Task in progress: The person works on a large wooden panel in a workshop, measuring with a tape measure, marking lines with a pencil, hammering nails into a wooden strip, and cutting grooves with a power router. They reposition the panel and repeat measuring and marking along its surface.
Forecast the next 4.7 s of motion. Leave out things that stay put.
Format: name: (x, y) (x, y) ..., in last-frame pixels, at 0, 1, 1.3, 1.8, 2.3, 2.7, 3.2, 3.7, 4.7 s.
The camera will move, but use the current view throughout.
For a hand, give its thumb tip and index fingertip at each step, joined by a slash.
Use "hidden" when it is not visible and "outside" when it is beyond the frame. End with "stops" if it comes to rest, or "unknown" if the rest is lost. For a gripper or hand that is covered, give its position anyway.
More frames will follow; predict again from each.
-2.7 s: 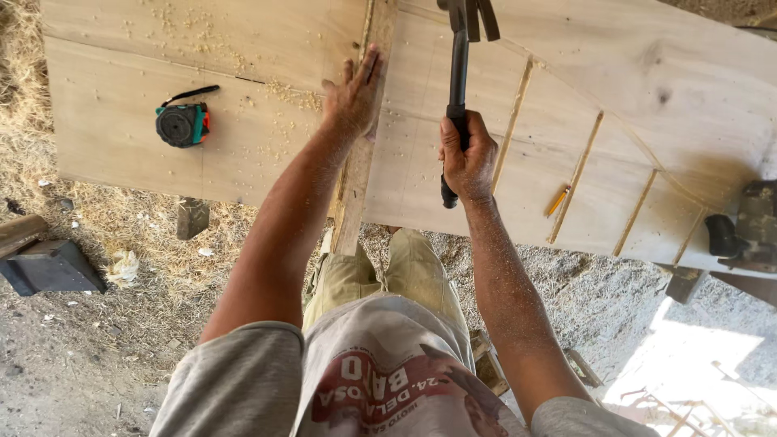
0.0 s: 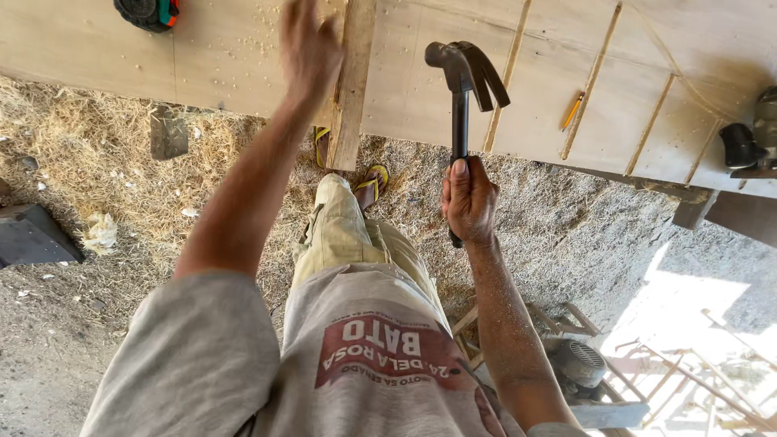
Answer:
black claw hammer: (460, 121) (413, 156) (403, 155) (404, 157) (395, 143) (428, 169) (416, 108) outside outside
left hand: (333, 27)/(315, 21) (346, 104)/(341, 139) (346, 103)/(344, 134) (347, 103)/(345, 133) (348, 107)/(341, 120) (348, 107)/(335, 113) (343, 109)/(316, 115) (381, 49)/outside (219, 21)/(207, 2)
right hand: (460, 167)/(447, 177) (415, 178)/(413, 192) (405, 171)/(406, 183) (405, 171)/(408, 178) (411, 172)/(408, 175) (418, 187)/(411, 176) (428, 145)/(422, 150) outside outside

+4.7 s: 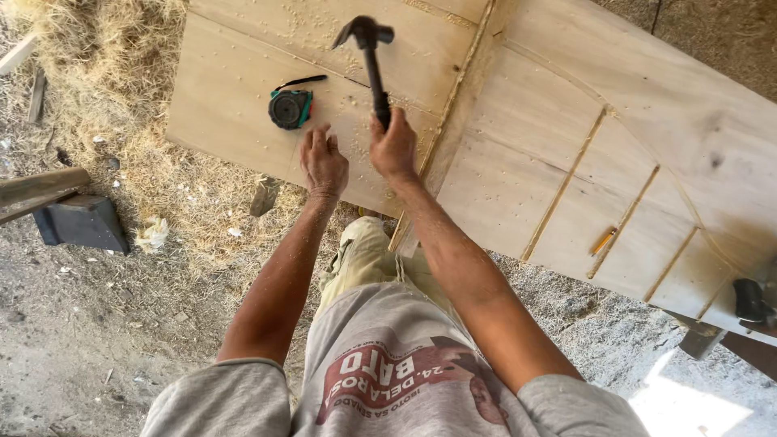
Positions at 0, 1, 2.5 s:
black claw hammer: (374, 73) (469, 190) hidden
corded power router: (758, 301) (758, 301) (706, 255)
left hand: (336, 129)/(332, 114) (658, 283)/(656, 279) (679, 268)/(657, 265)
right hand: (367, 100)/(381, 98) (692, 285)/(689, 284) (744, 265)/(741, 263)

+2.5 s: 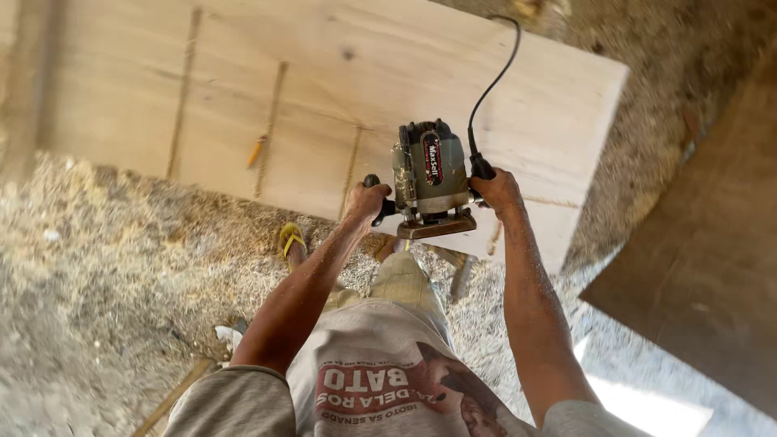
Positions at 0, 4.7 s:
corded power router: (432, 176) outside
left hand: (388, 189)/(380, 193) outside
right hand: (468, 180)/(474, 181) outside

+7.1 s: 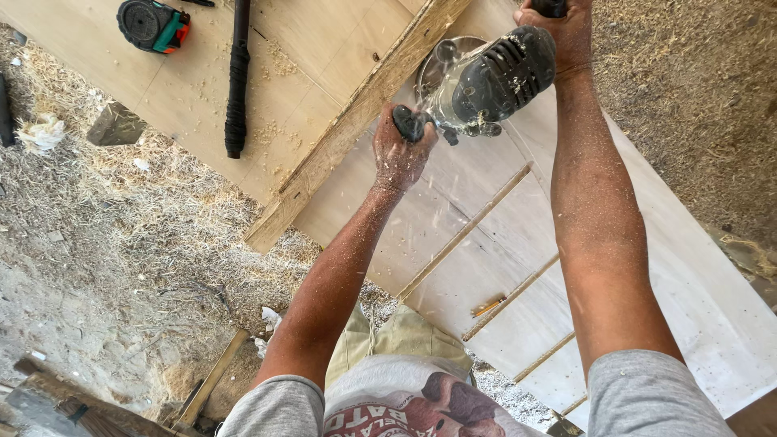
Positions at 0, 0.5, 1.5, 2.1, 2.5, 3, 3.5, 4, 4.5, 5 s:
corded power router: (486, 83) (478, 88) (459, 105) (446, 119) (430, 133) (412, 150) (406, 158) (391, 174) (381, 188) (367, 202)
left hand: (439, 112)/(417, 98) (433, 114)/(411, 103) (417, 134)/(392, 122) (403, 148)/(380, 137) (394, 161)/(369, 144) (376, 178)/(357, 162) (373, 184)/(350, 160) (362, 200)/(339, 184) (349, 211)/(328, 200) (340, 223)/(314, 208)
right hand: (508, 3)/outside (500, 6)/(509, 4) (483, 29)/(495, 25) (468, 49)/(480, 41) (448, 63)/(460, 53) (427, 84)/(439, 76) (419, 95)/(432, 87) (404, 113)/(417, 105) (393, 129)/(404, 121) (378, 143)/(387, 137)

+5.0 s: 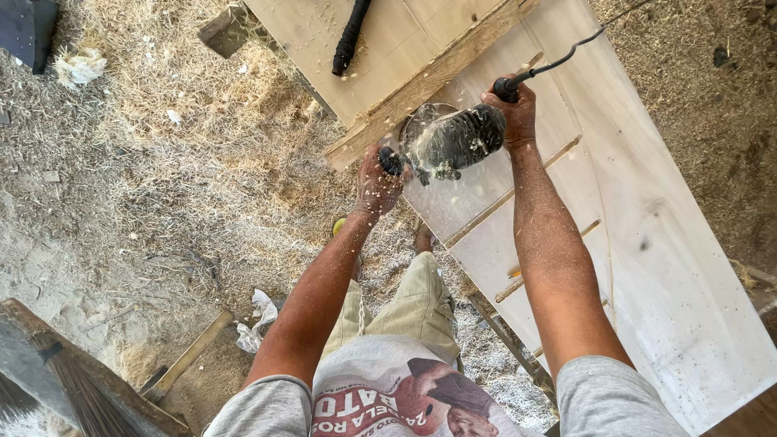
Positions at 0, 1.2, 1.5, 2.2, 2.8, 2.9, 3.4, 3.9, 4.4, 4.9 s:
corded power router: (449, 140) (426, 165) (423, 168) (413, 178) (406, 182) (405, 183) (402, 184) (398, 183) (390, 192) (443, 240)
left hand: (416, 159)/(397, 140) (391, 181)/(373, 171) (388, 188)/(370, 171) (381, 192)/(363, 179) (375, 200)/(357, 190) (373, 201)/(358, 191) (369, 204)/(353, 193) (367, 205)/(351, 193) (358, 213)/(342, 203) (397, 234)/(380, 212)
right hand: (474, 84)/(485, 79) (454, 109)/(462, 103) (448, 112)/(456, 104) (435, 119)/(445, 116) (429, 124)/(437, 118) (428, 125)/(437, 119) (425, 126)/(433, 122) (421, 127)/(429, 123) (411, 139)/(412, 116) (486, 206)/(481, 206)

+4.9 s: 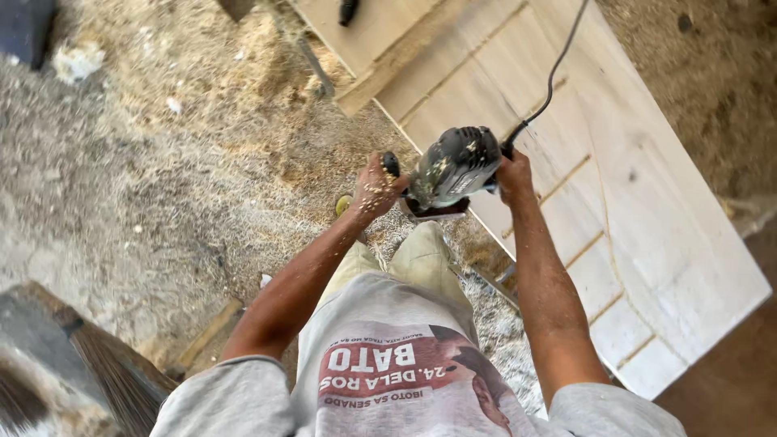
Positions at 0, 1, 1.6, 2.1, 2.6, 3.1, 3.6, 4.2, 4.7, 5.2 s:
black claw hammer: (348, 11) (348, 11) (348, 11) (348, 11) (348, 11) (348, 11) outside outside (501, 132) (506, 149)
corded power router: (452, 170) (616, 306) (631, 302) stops
teal and black tape measure: hidden hidden hidden outside outside outside outside outside (454, 112) (460, 124)
short yellow pencil: hidden (524, 210) (524, 210) (535, 190) (415, 51) outside hidden hidden hidden (504, 186)
left hand: (407, 174)/(389, 157) (594, 289)/(567, 285) (603, 248)/(584, 231) (490, 142)/(472, 134) (392, 63)/(379, 64) outside outside outside (460, 124)/(477, 100) (454, 176)/(458, 155)
right hand: (488, 139)/(483, 143) (632, 311)/(625, 319) (682, 285)/(699, 289) (518, 176)/(532, 182) (408, 39)/(415, 39) outside outside outside (491, 113)/(506, 125) (509, 177)/(537, 175)

